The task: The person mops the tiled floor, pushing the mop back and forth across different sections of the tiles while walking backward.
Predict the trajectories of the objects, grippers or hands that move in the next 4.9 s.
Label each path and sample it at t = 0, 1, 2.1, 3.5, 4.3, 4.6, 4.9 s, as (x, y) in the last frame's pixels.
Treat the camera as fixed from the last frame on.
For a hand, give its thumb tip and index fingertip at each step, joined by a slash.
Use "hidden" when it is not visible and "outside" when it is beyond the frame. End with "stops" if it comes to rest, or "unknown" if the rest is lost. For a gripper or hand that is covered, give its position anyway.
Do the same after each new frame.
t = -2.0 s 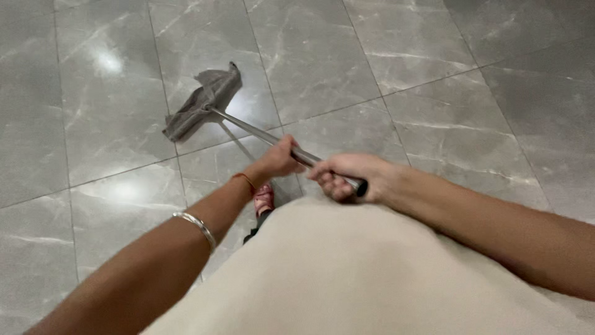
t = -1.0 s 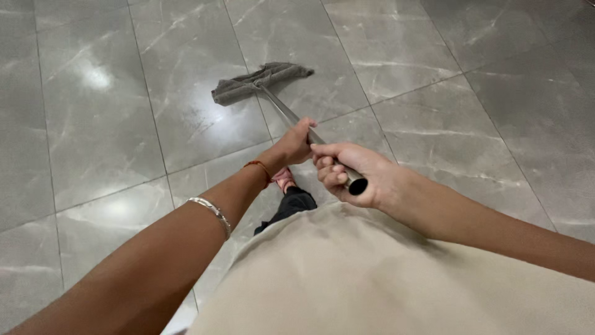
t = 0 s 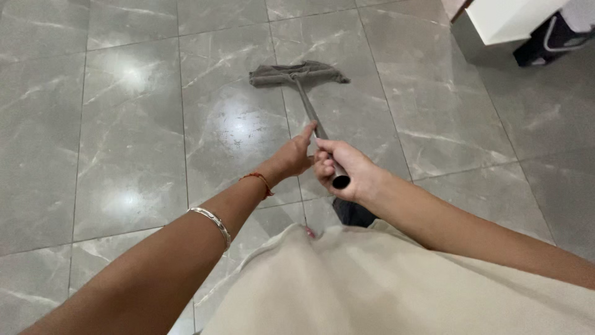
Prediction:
metal-handled mop with gray cloth: (296, 78) outside (548, 137) outside outside outside (542, 201)
left hand: (316, 159)/(315, 120) outside (552, 192)/(552, 172) (458, 9)/outside outside outside (520, 250)/(522, 243)
right hand: (319, 139)/(324, 151) outside outside outside outside outside outside

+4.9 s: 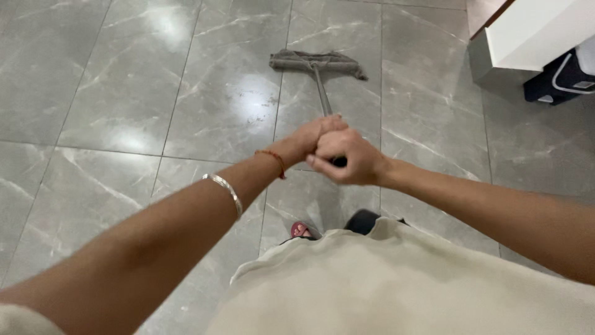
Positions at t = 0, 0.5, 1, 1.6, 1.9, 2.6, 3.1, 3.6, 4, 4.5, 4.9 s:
metal-handled mop with gray cloth: (314, 66) (387, 134) (511, 274) outside outside outside outside outside outside outside outside
left hand: (336, 152)/(339, 146) (413, 217)/(414, 205) (497, 327)/(502, 317) outside outside outside outside outside outside outside outside
right hand: (312, 163)/(329, 172) (425, 254)/(452, 263) outside outside outside outside outside unknown

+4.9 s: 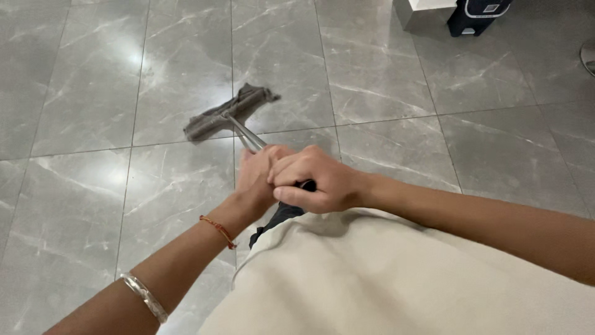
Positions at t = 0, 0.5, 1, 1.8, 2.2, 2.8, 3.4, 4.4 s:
metal-handled mop with gray cloth: (228, 115) (202, 107) (173, 24) outside (225, 4) (396, 36) outside outside
left hand: (299, 173)/(293, 176) (280, 167)/(276, 163) (248, 101)/(245, 97) (239, 26)/(234, 26) (328, 58)/(321, 60) (476, 122)/(458, 122) (388, 24)/(385, 20) outside
right hand: (279, 194)/(292, 195) (257, 187)/(273, 192) (213, 84)/(247, 76) outside (316, 8)/(337, 28) (528, 54)/(546, 108) outside outside

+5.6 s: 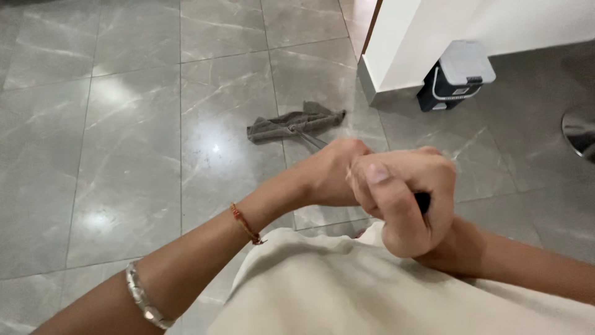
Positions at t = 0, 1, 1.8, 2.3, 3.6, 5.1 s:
metal-handled mop with gray cloth: (297, 129) (455, 32) outside outside outside (390, 316)
left hand: (377, 195)/(363, 185) (490, 103)/(479, 97) outside outside (428, 68)/(424, 64) outside
right hand: (376, 164)/(393, 208) (554, 49)/(556, 79) outside outside (448, 23)/(453, 42) outside

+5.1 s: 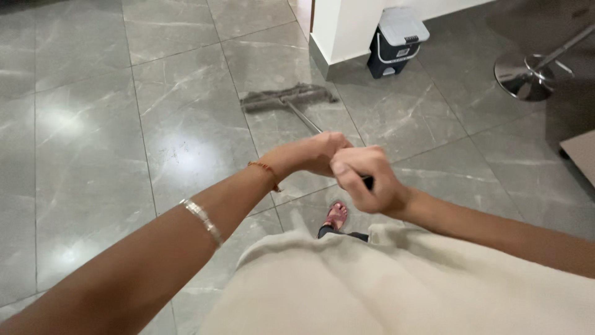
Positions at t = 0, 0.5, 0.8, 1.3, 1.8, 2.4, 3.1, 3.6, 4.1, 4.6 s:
metal-handled mop with gray cloth: (286, 100) (270, 324) (273, 329) outside outside outside outside outside hidden hidden
left hand: (346, 174)/(349, 165) outside outside outside outside outside outside outside outside unknown
right hand: (343, 164)/(352, 182) outside outside outside outside outside outside unknown

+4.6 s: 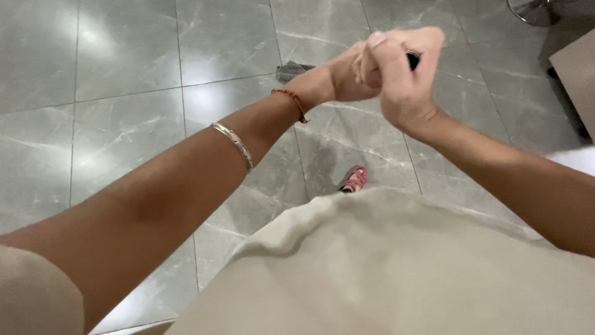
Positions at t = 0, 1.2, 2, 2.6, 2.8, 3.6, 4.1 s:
metal-handled mop with gray cloth: (294, 72) (141, 206) (34, 23) outside outside outside outside
left hand: (386, 77)/(390, 77) (266, 217)/(259, 192) (151, 63)/(143, 51) (73, 47)/(68, 50) outside outside outside
right hand: (378, 40)/(382, 83) (168, 266)/(204, 279) (2, 12)/(43, 39) outside outside outside outside

